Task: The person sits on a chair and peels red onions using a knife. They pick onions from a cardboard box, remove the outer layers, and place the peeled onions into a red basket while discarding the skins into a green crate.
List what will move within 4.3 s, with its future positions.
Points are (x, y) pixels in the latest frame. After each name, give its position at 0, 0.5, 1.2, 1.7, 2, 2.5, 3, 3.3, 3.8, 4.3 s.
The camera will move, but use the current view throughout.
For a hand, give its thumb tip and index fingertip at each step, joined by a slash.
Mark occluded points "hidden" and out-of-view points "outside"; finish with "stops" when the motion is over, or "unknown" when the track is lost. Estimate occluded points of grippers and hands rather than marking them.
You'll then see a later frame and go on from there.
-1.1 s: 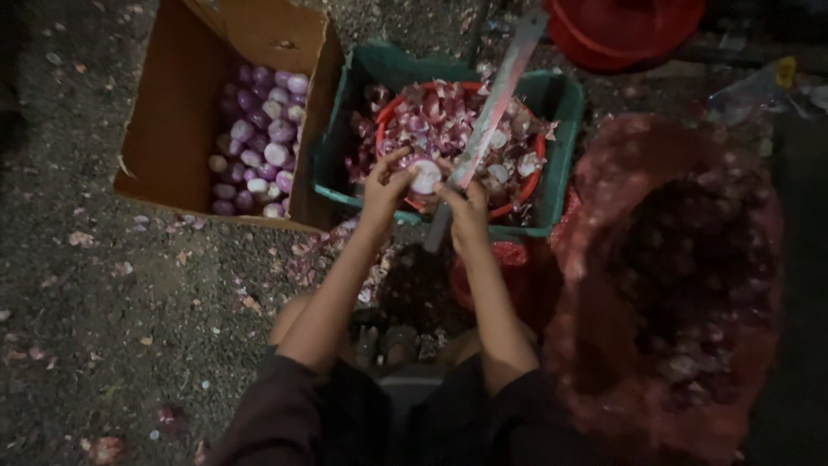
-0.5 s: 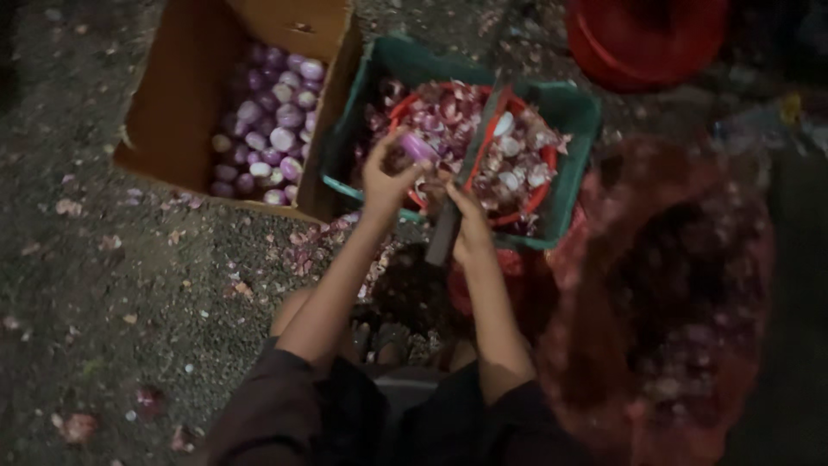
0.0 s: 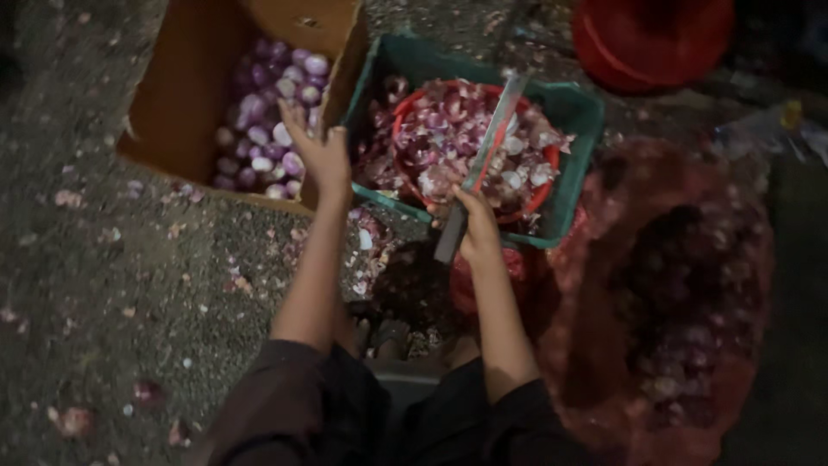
long knife with dark handle: (483, 162) (588, 196) hidden hidden hidden hidden (763, 317) (721, 352) (571, 250) (512, 313)
unpeeled orange-red onion: hidden hidden hidden hidden hidden hidden (696, 294) (641, 359) (447, 258) (452, 322)
left hand: (342, 128)/(286, 100) (477, 217)/(479, 173) (661, 253)/(664, 215) (626, 278)/(626, 270) (606, 270)/(610, 263) (596, 273)/(598, 265) (676, 275)/(685, 294) (636, 337)/(637, 342) (418, 256)/(448, 252) (450, 303)/(449, 273)
right hand: (458, 187)/(454, 181) (553, 210)/(571, 199) (641, 316)/(655, 315) (634, 301)/(644, 301) (632, 298)/(640, 299) (633, 282)/(631, 284) (719, 321)/(708, 313) (641, 385)/(645, 369) (508, 321)/(537, 289) (468, 353)/(473, 319)

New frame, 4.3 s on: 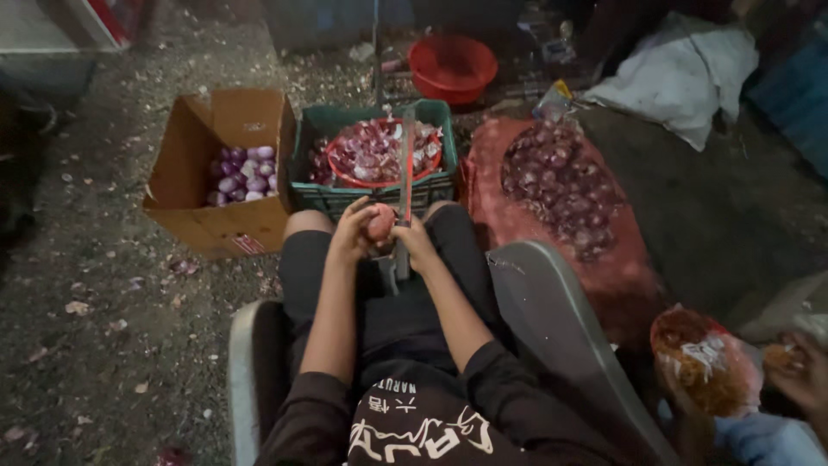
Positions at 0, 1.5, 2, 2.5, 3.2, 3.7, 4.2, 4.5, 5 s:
long knife with dark handle: (405, 192) (393, 203) (397, 205) (396, 204) (424, 216) (402, 205) (404, 206) (430, 230) (418, 211)
unpeeled orange-red onion: (378, 223) (369, 225) (375, 228) (363, 227) (376, 234) (377, 231) (380, 241) (402, 252) (397, 245)
left hand: (371, 208)/(367, 198) (354, 200)/(353, 193) (369, 209)/(374, 212) (357, 207)/(368, 205) (364, 214)/(358, 204) (366, 213)/(361, 203) (364, 219)/(351, 199) (381, 207)/(365, 187) (363, 241)/(406, 251)
right hand: (393, 232)/(388, 212) (370, 239)/(375, 232) (370, 240)/(380, 234) (378, 232)/(381, 230) (398, 219)/(397, 225) (379, 235)/(384, 237) (395, 246)/(389, 248) (416, 258)/(413, 259) (404, 247)/(403, 250)

